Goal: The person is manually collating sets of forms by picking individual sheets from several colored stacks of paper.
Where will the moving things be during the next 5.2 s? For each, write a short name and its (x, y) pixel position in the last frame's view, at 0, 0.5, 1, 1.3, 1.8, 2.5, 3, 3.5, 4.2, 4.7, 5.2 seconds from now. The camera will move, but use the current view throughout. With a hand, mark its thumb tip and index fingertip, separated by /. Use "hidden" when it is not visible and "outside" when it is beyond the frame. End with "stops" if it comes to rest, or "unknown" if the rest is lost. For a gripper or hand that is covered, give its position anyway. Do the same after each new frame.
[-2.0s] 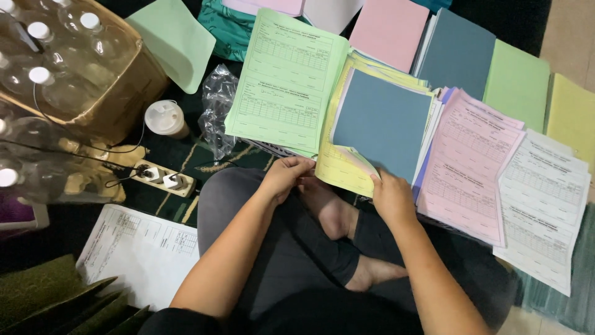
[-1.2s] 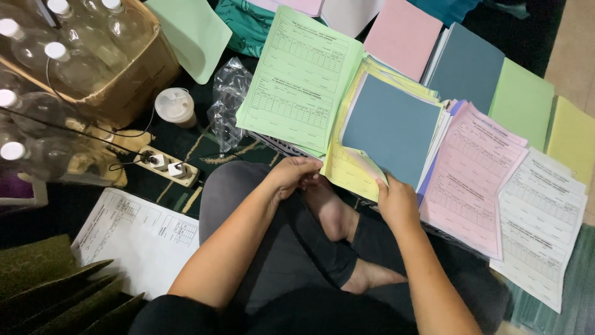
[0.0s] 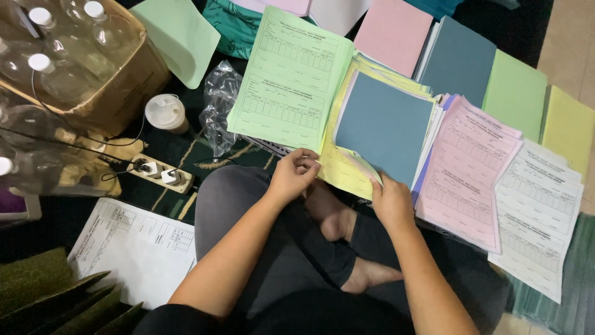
bundle of collated forms with blue cover sheet: (385, 128) (387, 127) (387, 128) (386, 127) (384, 128) (387, 128) (390, 130) (341, 27) (385, 77) outside (547, 239)
left hand: (318, 168)/(316, 158) (317, 164)/(314, 165) (317, 167)/(314, 164) (316, 171)/(315, 163) (343, 193)/(338, 187) (341, 184)/(337, 185) (355, 166)/(348, 169) (262, 139)/(260, 132) (371, 192)/(389, 196) (478, 280)/(474, 264) (478, 282)/(473, 270)
right hand: (373, 180)/(378, 174) (375, 179)/(379, 174) (374, 181)/(380, 174) (374, 182)/(379, 175) (373, 181)/(377, 182) (376, 181)/(376, 178) (378, 190)/(376, 173) (357, 99)/(344, 81) (429, 116)/(429, 123) outside (525, 290)/(517, 274)

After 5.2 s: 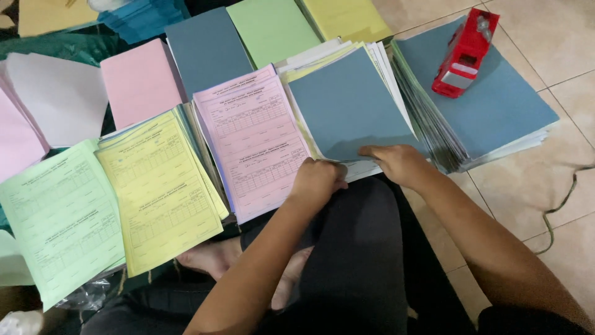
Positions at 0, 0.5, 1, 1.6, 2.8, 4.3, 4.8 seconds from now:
bundle of collated forms with blue cover sheet: (351, 107) (349, 111) (324, 84) (255, 142) (133, 156) (353, 111) (359, 113)
left hand: (344, 189)/(335, 183) (343, 171)/(339, 172) (266, 226)/(260, 203) (219, 225)/(214, 220) (94, 305)/(74, 294) (350, 186)/(344, 186) (349, 193)/(347, 188)
right hand: (378, 158)/(364, 151) (369, 166)/(361, 155) (378, 118)/(360, 100) (301, 176)/(312, 174) (162, 163)/(173, 148) (387, 163)/(367, 155) (384, 166)/(370, 156)

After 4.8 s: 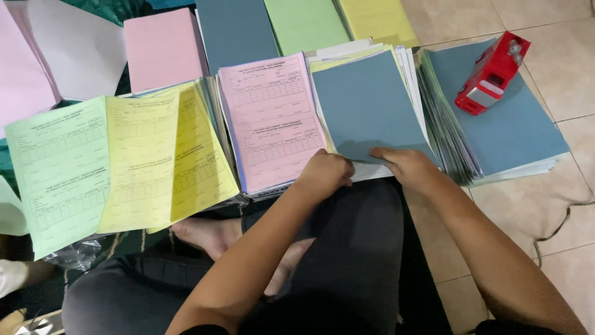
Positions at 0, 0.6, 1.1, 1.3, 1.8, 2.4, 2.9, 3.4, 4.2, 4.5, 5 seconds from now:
bundle of collated forms with blue cover sheet: (368, 107) (369, 104) (266, 111) (265, 111) (271, 120) (284, 104) (285, 101) (152, 127) outside (61, 168) (203, 103)
yellow form sheet: (141, 160) (141, 160) (141, 160) (141, 160) (141, 160) (28, 205) (158, 166) (152, 188) hidden hidden hidden
left hand: (348, 183)/(347, 178) (308, 168)/(303, 160) (269, 187)/(263, 181) (269, 188)/(263, 186) (161, 191)/(144, 171) (115, 246)/(99, 226) (176, 225)/(182, 213) (180, 225)/(188, 215) (104, 247)/(94, 235) (75, 247)/(77, 242) (231, 237)/(232, 225)
right hand: (385, 162)/(373, 151) (405, 151)/(405, 144) (296, 157)/(279, 150) (293, 165)/(276, 157) (298, 173)/(282, 161) (316, 154)/(331, 153) (322, 148)/(335, 148) (212, 171)/(179, 165) (81, 164)/(57, 158) (106, 216)/(104, 211) (267, 94)/(283, 100)

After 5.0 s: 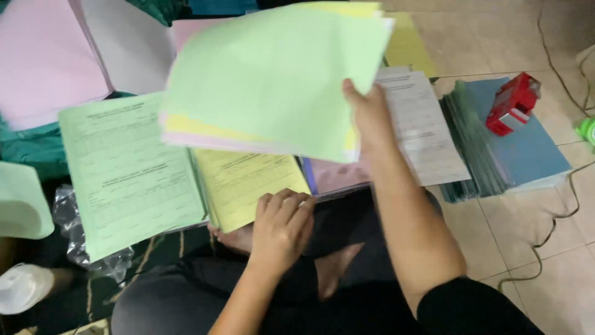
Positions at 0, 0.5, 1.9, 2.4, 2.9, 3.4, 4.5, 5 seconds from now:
bundle of collated forms with blue cover sheet: (274, 82) (416, 104) (318, 104) (318, 107) (319, 105) (317, 107) (317, 105) (312, 97)
left hand: (312, 210)/(318, 198) (386, 184)/(376, 179) (314, 180)/(310, 178) (314, 173)/(307, 175) (313, 175)/(306, 178) (314, 182)/(308, 178) (311, 178)/(308, 177) (326, 168)/(314, 163)
right hand: (347, 79)/(350, 88) (435, 145)/(418, 139) (338, 157)/(329, 151) (335, 162)/(332, 151) (334, 167)/(330, 151) (336, 169)/(328, 152) (343, 165)/(332, 150) (339, 158)/(334, 147)

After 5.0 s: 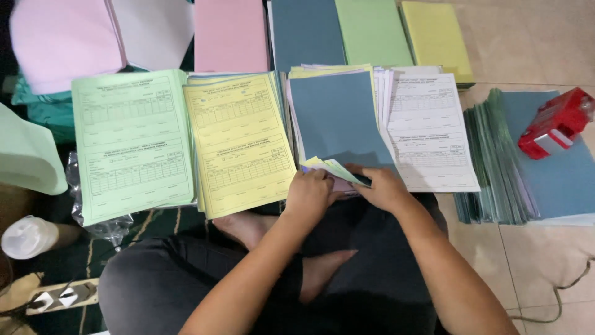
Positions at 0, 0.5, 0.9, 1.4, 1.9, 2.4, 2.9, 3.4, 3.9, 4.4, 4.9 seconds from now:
bundle of collated forms with blue cover sheet: (337, 121) (358, 124) (349, 129) (375, 132) (378, 132) (379, 134) (379, 134) (374, 132) stops
left hand: (340, 193)/(328, 185) (345, 191)/(326, 187) (341, 197)/(333, 191) (342, 195)/(334, 197) (363, 213)/(358, 203) (356, 210)/(359, 207) (333, 193)/(323, 181) (331, 199)/(317, 183) (334, 198)/(322, 180) stops
right hand: (354, 185)/(351, 173) (365, 182)/(361, 171) (360, 188)/(358, 177) (388, 195)/(374, 183) (382, 191)/(374, 176) (385, 193)/(377, 180) (386, 198)/(377, 182) (380, 200)/(371, 186) (378, 198)/(370, 187) (380, 199)/(372, 190) (378, 198)/(372, 194)

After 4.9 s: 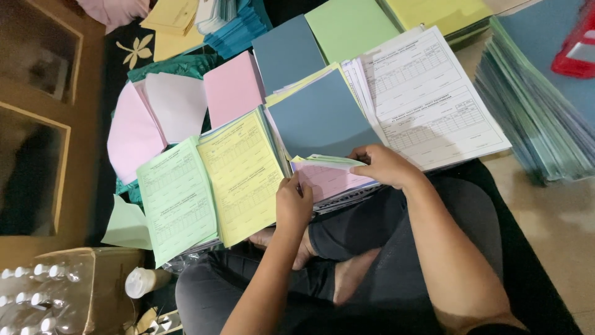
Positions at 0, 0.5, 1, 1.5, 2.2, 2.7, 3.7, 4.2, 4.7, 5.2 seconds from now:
bundle of collated forms with blue cover sheet: (321, 117) (320, 116) (320, 116) (319, 115) (321, 115) (322, 116) (323, 129) (232, 132) (224, 186) (149, 168)
left hand: (303, 186)/(297, 174) (295, 186)/(295, 169) (292, 186)/(296, 171) (291, 181)/(291, 167) (295, 183)/(299, 170) (301, 181)/(302, 173) (311, 175)/(312, 169) (261, 243)/(250, 228) (236, 237)/(235, 241) (203, 264)/(197, 250)
right hand: (352, 169)/(351, 166) (351, 168)/(351, 164) (351, 167)/(350, 163) (352, 168)/(350, 163) (352, 168)/(351, 164) (353, 168)/(352, 164) (350, 185)/(349, 165) (283, 160)/(260, 160) (265, 223)/(252, 211) (190, 175)/(173, 170)

